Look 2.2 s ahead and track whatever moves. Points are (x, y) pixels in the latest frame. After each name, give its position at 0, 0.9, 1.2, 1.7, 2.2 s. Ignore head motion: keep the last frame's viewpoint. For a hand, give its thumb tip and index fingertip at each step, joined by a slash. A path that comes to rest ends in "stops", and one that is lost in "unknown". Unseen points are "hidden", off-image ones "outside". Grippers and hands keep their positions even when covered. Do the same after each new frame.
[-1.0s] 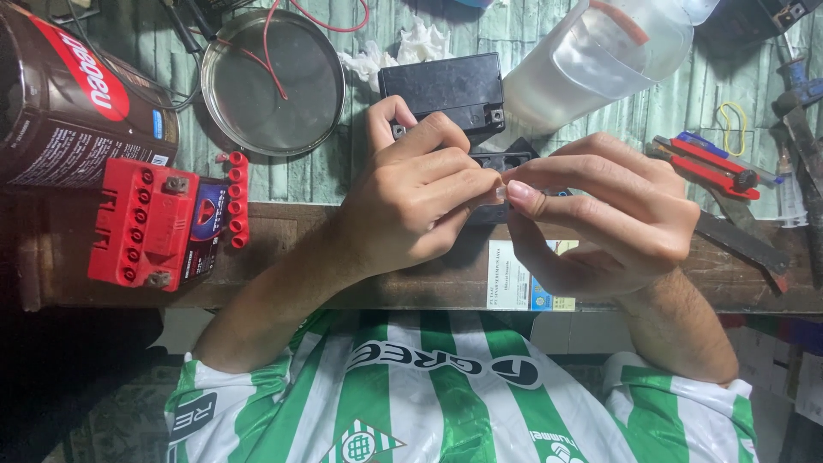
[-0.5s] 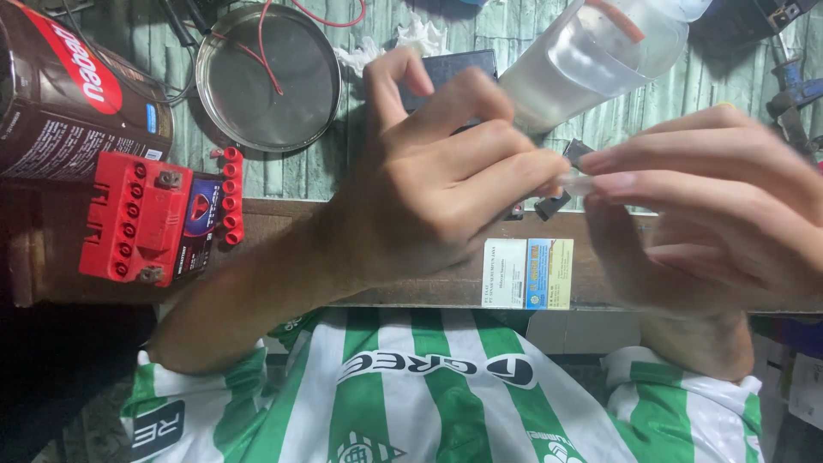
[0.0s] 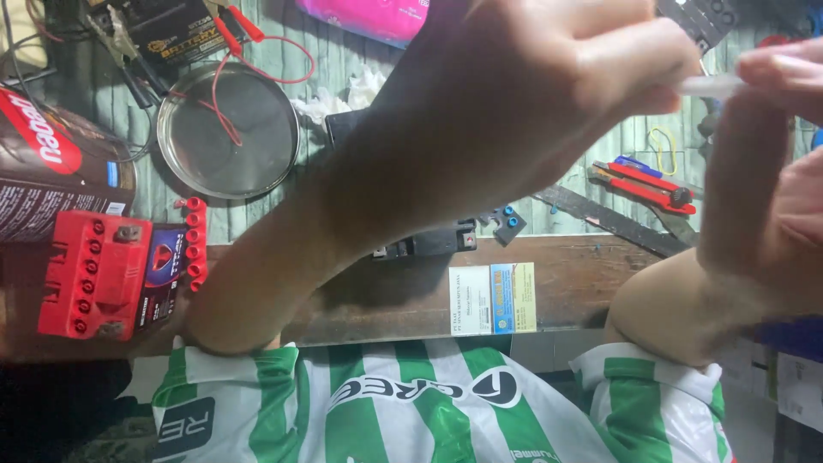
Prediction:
small clear syringe with white plunger: (703, 86) (579, 64) (577, 64) (589, 64) (596, 69)
left hand: (666, 51)/(610, 90) (548, 68)/(553, 67) (537, 59)/(547, 73) (545, 52)/(538, 76) (528, 59)/(542, 78)
right hand: (763, 76)/(751, 82) (605, 45)/(607, 50) (600, 46)/(610, 58) (658, 57)/(661, 61) (715, 85)/(713, 79)

